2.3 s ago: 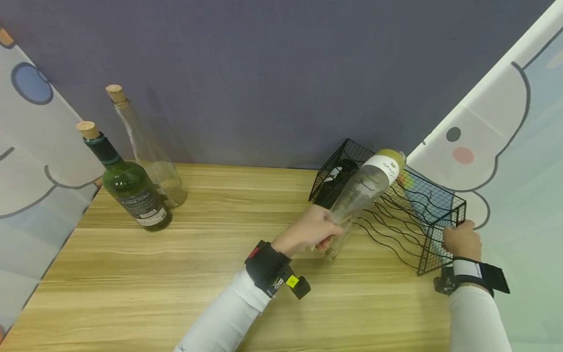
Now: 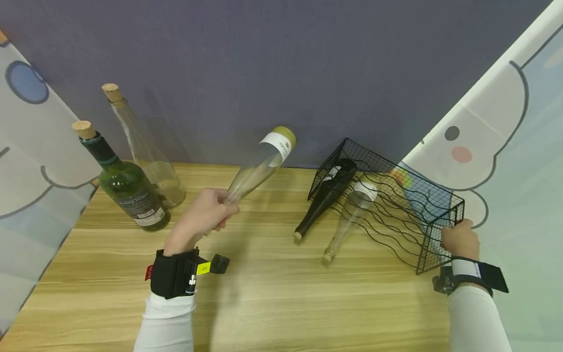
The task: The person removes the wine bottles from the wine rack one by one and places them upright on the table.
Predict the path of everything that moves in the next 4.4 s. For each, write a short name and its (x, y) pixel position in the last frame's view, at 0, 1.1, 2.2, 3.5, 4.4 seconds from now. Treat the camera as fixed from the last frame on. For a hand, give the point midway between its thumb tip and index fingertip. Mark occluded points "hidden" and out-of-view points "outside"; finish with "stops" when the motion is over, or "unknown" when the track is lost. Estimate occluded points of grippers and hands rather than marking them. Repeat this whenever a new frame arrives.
clear glass wine bottle with white label: (255, 170) (245, 187) (245, 193) (250, 195) (261, 195)
left hand: (234, 209) (225, 217) (222, 219) (205, 186) (226, 188)

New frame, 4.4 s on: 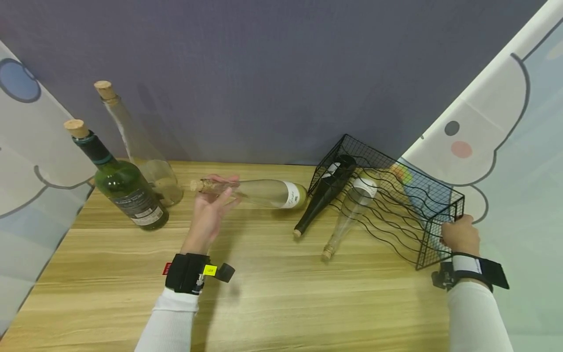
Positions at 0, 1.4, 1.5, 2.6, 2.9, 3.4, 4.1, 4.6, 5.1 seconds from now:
clear glass wine bottle with white label: (259, 194) (258, 195) (257, 193) (256, 198) (255, 199) (258, 204) (262, 211) (268, 209) (267, 208)
left hand: (224, 187) (265, 213) (266, 210) (264, 193) (264, 192) (266, 192) (271, 186) (277, 182) (277, 189)

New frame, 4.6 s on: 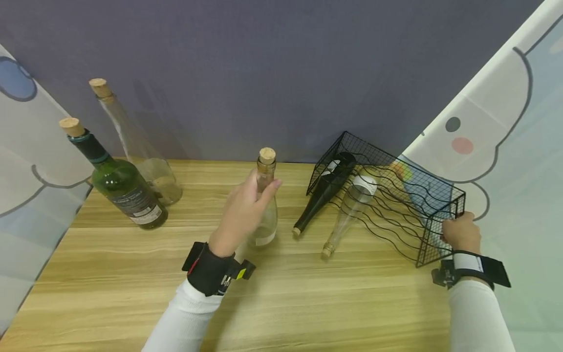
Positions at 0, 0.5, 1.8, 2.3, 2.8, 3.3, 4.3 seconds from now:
clear glass wine bottle with white label: (266, 207) (265, 206) (242, 204) (217, 203) (194, 203) (158, 209) (114, 219)
left hand: (275, 180) (276, 187) (248, 183) (219, 177) (188, 176) (142, 178) (86, 186)

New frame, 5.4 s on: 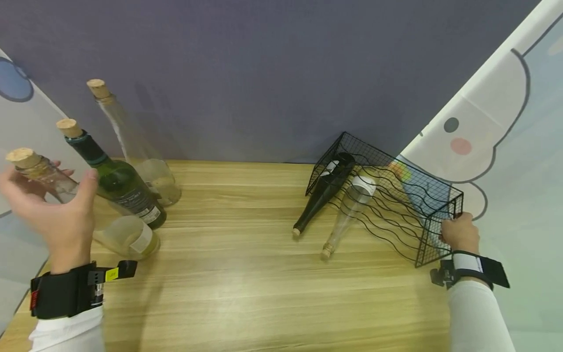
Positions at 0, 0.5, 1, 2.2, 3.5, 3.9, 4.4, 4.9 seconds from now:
left hand: (47, 161) (10, 125) (64, 97) (283, 171) (315, 213) (309, 218) stops

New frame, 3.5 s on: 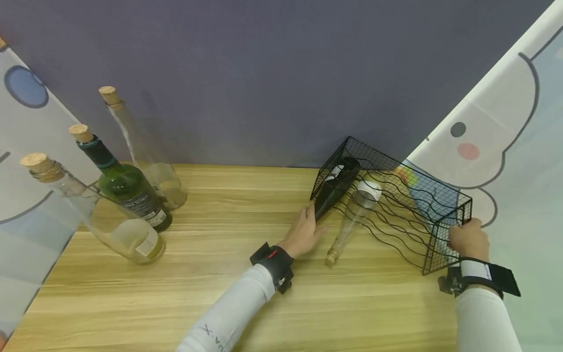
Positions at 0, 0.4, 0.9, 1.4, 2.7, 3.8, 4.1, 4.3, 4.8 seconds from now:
slender dark green wine bottle: (332, 192) (332, 193) (329, 196) (329, 196) (325, 199) (313, 210) (310, 211) (307, 213) (304, 215)
left hand: (320, 217) (313, 222) (310, 223) (310, 223) (309, 235) (290, 248) (283, 251) (279, 253) (271, 256)

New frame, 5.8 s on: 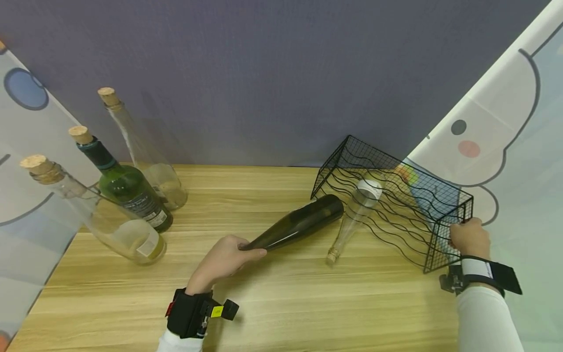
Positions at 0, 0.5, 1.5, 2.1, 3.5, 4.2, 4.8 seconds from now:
slender dark green wine bottle: (296, 223) (298, 219) (305, 203) (295, 191) (237, 186) (235, 195) (235, 198)
left hand: (253, 263) (255, 261) (264, 249) (255, 243) (213, 236) stops

